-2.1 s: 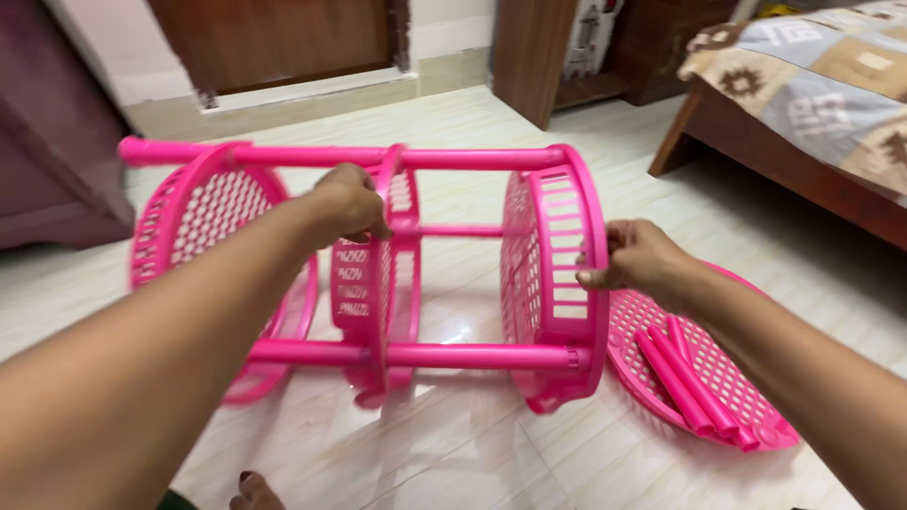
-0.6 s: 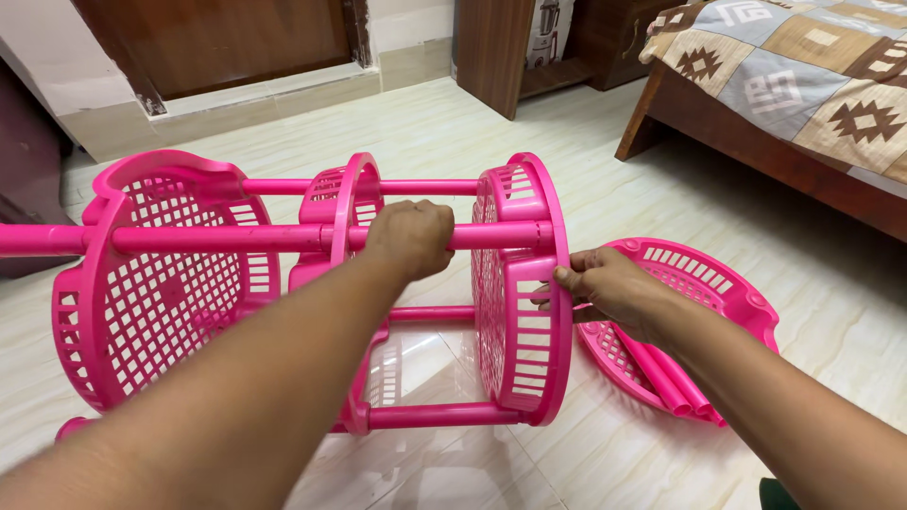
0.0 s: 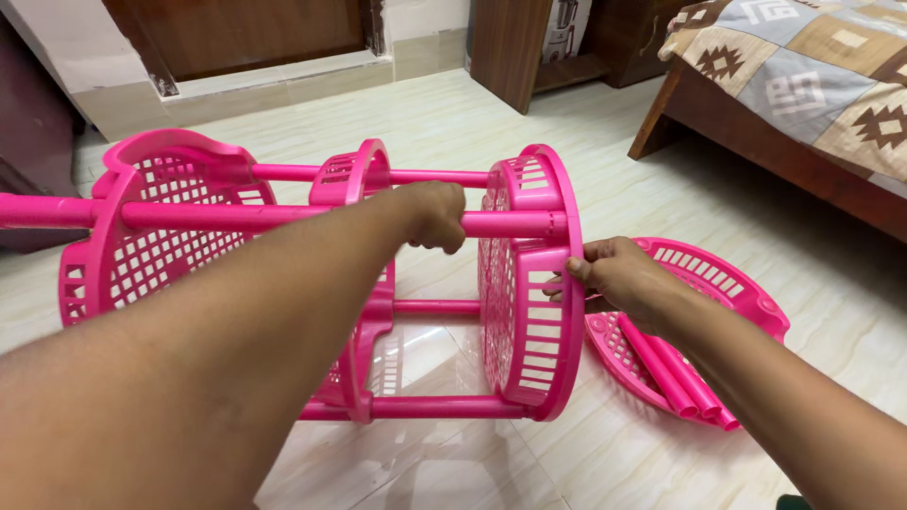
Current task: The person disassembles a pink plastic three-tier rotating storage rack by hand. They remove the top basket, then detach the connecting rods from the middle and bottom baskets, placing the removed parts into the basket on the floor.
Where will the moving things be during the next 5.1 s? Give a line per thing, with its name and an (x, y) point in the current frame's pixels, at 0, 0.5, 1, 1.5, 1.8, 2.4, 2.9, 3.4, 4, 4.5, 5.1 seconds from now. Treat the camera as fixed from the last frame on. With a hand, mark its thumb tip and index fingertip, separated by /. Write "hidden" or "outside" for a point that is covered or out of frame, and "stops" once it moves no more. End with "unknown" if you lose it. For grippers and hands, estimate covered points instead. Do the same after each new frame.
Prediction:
left hand: (446, 251)/(434, 245) (448, 236)/(446, 228) (452, 225)/(450, 214) (447, 234)/(445, 227) (451, 216)/(451, 209) (453, 228)/(451, 223) (449, 237)/(447, 227) (454, 232)/(454, 219) (453, 229)/(451, 215) (447, 237)/(446, 226) (457, 246)/(451, 228)
right hand: (565, 257)/(551, 271) (562, 253)/(551, 269) (575, 245)/(562, 261) (569, 254)/(554, 269) (564, 235)/(558, 224) (559, 238)/(553, 240) (553, 240)/(547, 242) (559, 243)/(553, 244) (566, 238)/(555, 237) (563, 242)/(552, 241) (563, 240)/(547, 224)

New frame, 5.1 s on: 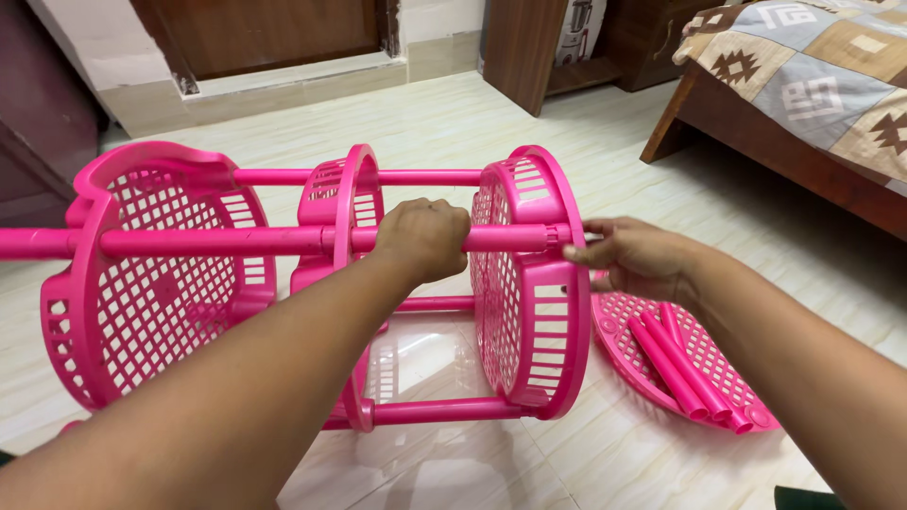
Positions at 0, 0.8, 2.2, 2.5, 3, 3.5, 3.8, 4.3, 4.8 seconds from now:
pink plastic tiered storage rack: (333, 283) (328, 312) (315, 290) stops
left hand: (458, 255)/(452, 237) (366, 178)/(327, 188) (454, 222)/(454, 206) (452, 220)/(454, 217) (453, 231)/(453, 220) (453, 229)/(447, 219) (456, 184)/(465, 195) (465, 208)/(463, 210) (455, 210)/(450, 215)
right hand: (564, 251)/(548, 234) (531, 252)/(534, 242) (553, 239)/(536, 256) stops

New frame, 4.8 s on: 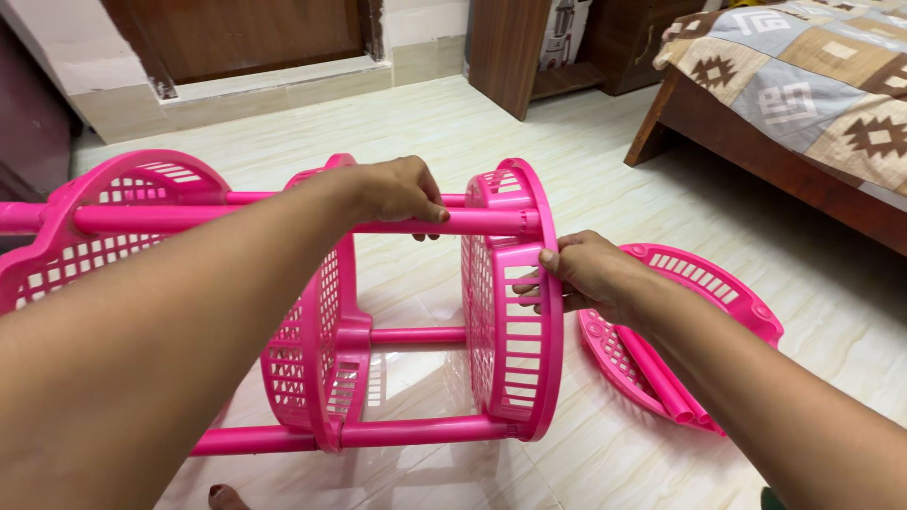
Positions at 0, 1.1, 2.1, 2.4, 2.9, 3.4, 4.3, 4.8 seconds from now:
left hand: (440, 217)/(435, 222) (454, 238)/(432, 242) (453, 237)/(452, 246) (463, 235)/(460, 241) (456, 246)/(458, 253) (446, 242)/(444, 234) (424, 247)/(412, 241) (420, 239)/(418, 222)

